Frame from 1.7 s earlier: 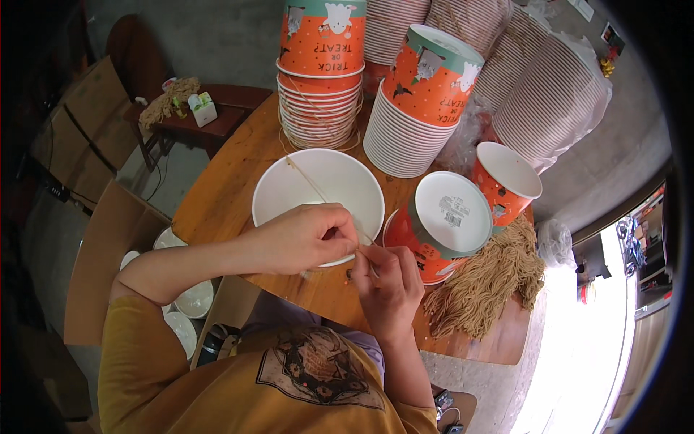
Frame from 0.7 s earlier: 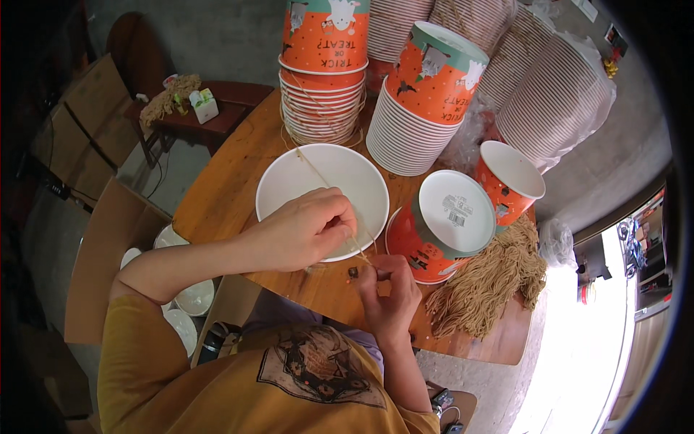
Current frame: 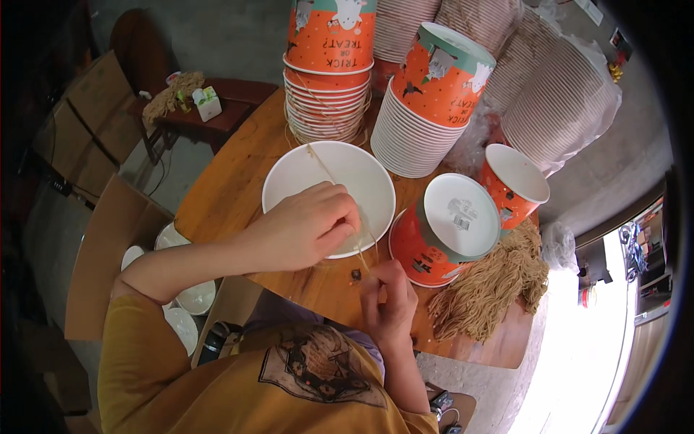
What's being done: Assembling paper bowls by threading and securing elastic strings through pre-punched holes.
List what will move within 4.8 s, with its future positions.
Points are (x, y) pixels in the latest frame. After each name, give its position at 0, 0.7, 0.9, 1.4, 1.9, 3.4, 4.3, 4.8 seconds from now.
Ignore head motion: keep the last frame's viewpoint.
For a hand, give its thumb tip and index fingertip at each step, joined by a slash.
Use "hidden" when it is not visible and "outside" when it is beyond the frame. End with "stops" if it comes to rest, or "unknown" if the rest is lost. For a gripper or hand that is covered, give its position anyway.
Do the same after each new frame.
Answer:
orange Halloween paper bowl: (329, 199) (350, 238) (339, 229) (345, 228) (341, 221) outside (336, 30) (336, 30)
orange Halloween paper bowl: (445, 231) (445, 231) (445, 231) (445, 231) (445, 231) (445, 231) (445, 231) (389, 211)
tan string: (335, 182) (395, 207) (380, 194) (329, 226) (331, 227) hidden hidden hidden
left hand: (348, 233)/(346, 225) (291, 259)/(299, 254) (307, 241)/(302, 233) (305, 244)/(299, 242) (298, 261)/(298, 253) (199, 176)/(202, 161) (375, 220)/(381, 211) (316, 167)/(327, 166)
right hand: (370, 282)/(375, 279) (343, 233)/(345, 227) (333, 223)/(338, 222) (346, 219)/(355, 225) (356, 218)/(364, 222) (362, 26)/(357, 33) (461, 248)/(502, 229) (440, 272)/(449, 248)

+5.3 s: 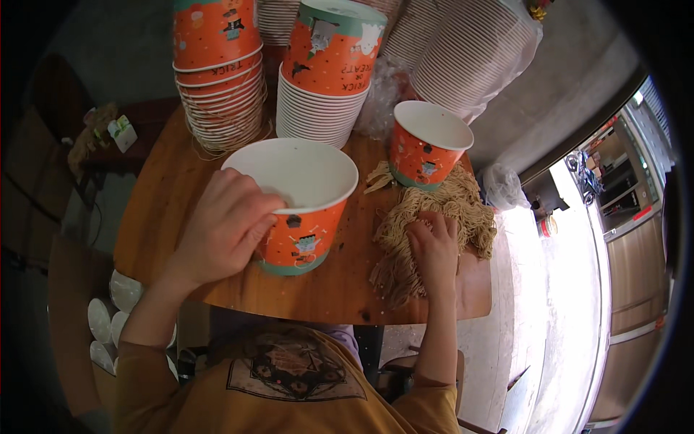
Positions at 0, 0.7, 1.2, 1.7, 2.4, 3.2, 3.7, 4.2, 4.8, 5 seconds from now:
orange Halloween paper bowl: (295, 206) (296, 195) (296, 195) (296, 195) (295, 192) (289, 189) (283, 187) (282, 186) (287, 189) (291, 187)
tan string: hidden hidden (309, 288) (301, 284) (309, 264) (284, 263) (309, 242) (305, 233) hidden hidden
left hand: (267, 217)/(274, 204) (285, 265)/(293, 232) (294, 301)/(297, 298) (292, 294)/(291, 283) (291, 248)/(295, 237) (279, 235)/(289, 225) (280, 230)/(294, 213) (285, 236)/(306, 211) (308, 239)/(307, 238) (314, 232)/(314, 232)
right hand: (418, 233)/(415, 226) (319, 272)/(320, 268) (350, 282)/(353, 281) (301, 294)/(302, 273) (316, 272)/(319, 265) (295, 271)/(295, 266) (315, 251)/(323, 256) (309, 246)/(318, 249) (317, 246)/(325, 251) (325, 243)/(332, 246)

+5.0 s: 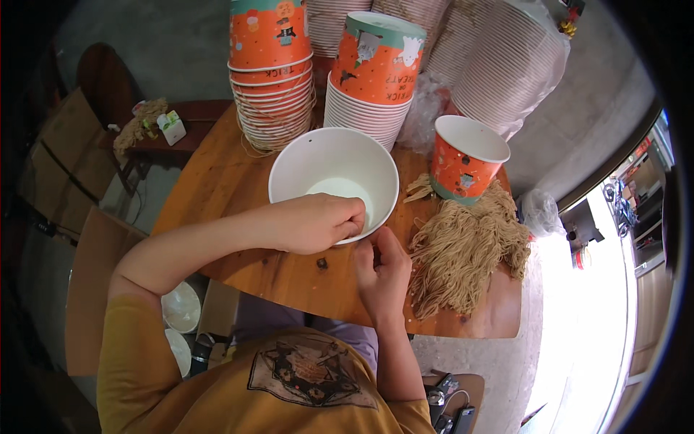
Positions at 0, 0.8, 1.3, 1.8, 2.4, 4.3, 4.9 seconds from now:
orange Halloween paper bowl: (334, 186) (322, 174) (325, 178) (322, 182) (325, 184) stops
tan string: hidden (381, 204) (367, 209) (372, 210) (384, 205) (364, 225) (386, 218)
left hand: (352, 229)/(353, 230) (367, 207)/(369, 199) (364, 213)/(371, 194) (370, 213)/(372, 214) (376, 216)/(376, 222) (358, 219)/(357, 213) (369, 220)/(377, 195)
right hand: (362, 241)/(368, 245) (374, 217)/(386, 207) (372, 205)/(372, 211) (378, 204)/(373, 205) (406, 190)/(396, 183) (368, 225)/(378, 223) (378, 223)/(388, 222)

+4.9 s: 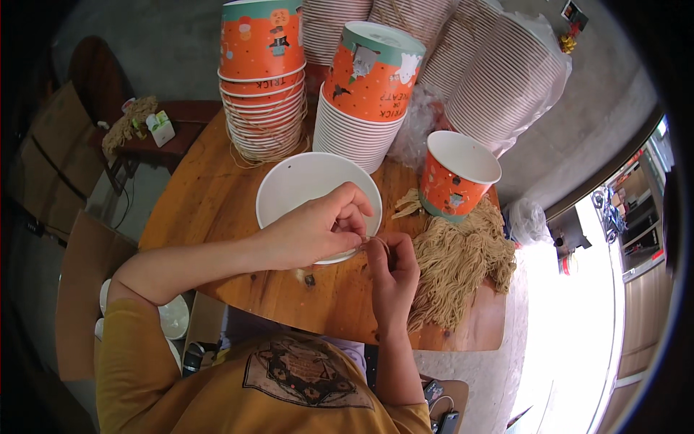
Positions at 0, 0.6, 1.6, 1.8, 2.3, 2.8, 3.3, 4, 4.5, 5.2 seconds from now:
orange Halloween paper bowl: (319, 206) (319, 205) (321, 206) (323, 206) (326, 205) (342, 213) (345, 224) (343, 221) (332, 232) (303, 206)
tan string: (374, 240) (366, 244) (367, 242) (366, 243) (364, 253) (354, 254) (412, 238) (326, 225) (359, 197) (313, 195)
left hand: (358, 243)/(366, 217) (362, 248)/(373, 221) (361, 245)/(354, 242) (359, 243)/(355, 238) (352, 245)/(351, 236) (301, 261)/(314, 252) (317, 232)/(311, 224) (303, 277)/(309, 264) (303, 233)/(287, 223) (356, 294)/(349, 249)
right hand: (367, 244)/(377, 243) (370, 251)/(375, 241) (362, 253)/(374, 240) (368, 251)/(380, 247) (368, 273)/(377, 268) (382, 248)/(386, 244) (337, 216)/(343, 218) (346, 213)/(353, 213) (365, 182)/(365, 184) (401, 209)/(383, 193)

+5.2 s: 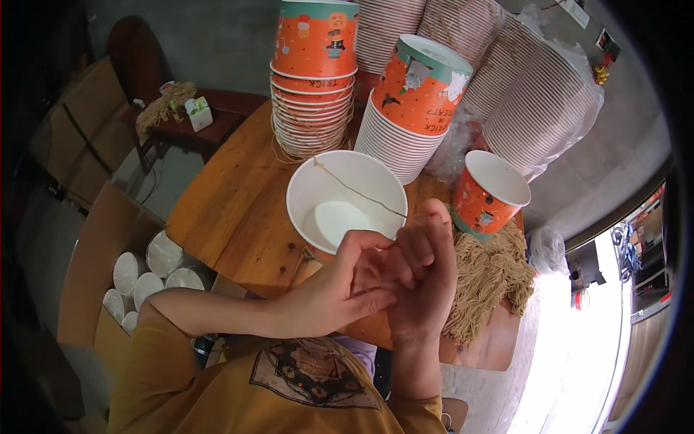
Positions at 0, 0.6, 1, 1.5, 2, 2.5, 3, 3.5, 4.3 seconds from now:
tan string: (363, 195) (374, 199) (393, 206) (388, 203) (389, 202) (383, 204) (378, 204) (388, 218) (343, 191)
left hand: (390, 295)/(389, 251) (378, 271)/(383, 252) (381, 246)/(388, 226) (371, 254)/(377, 235) (372, 249)/(378, 230) (374, 239)/(369, 238) (377, 241)/(375, 241) (376, 229)/(378, 235) (390, 242)/(387, 246)
right hand: (444, 219)/(429, 202) (408, 257)/(412, 235) (392, 269)/(396, 268) (392, 271)/(399, 274) (387, 264)/(396, 265) (384, 257)/(391, 254) (383, 255)/(391, 254) (371, 261)/(376, 253) (394, 234)/(395, 222)

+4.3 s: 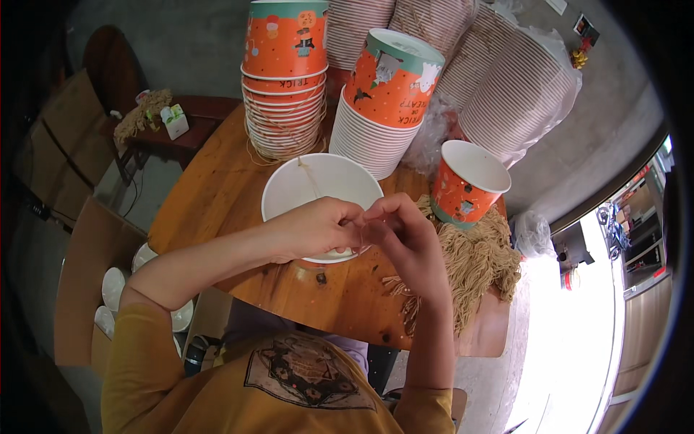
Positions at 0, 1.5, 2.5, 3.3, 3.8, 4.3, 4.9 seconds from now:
tan string: (317, 190) (328, 191) (352, 225) (326, 195) stops
left hand: (368, 237)/(366, 242) (359, 248)/(370, 235) (351, 254)/(367, 229) (361, 245)/(387, 217) (352, 248)/(357, 237) (353, 245)/(356, 237) (357, 243)/(362, 221)
right hand: (371, 229)/(371, 217) (368, 256)/(376, 246) (372, 247)/(378, 243) (369, 251)/(375, 248) (365, 251)/(374, 250) (361, 251)/(370, 250) (365, 246)/(374, 246)

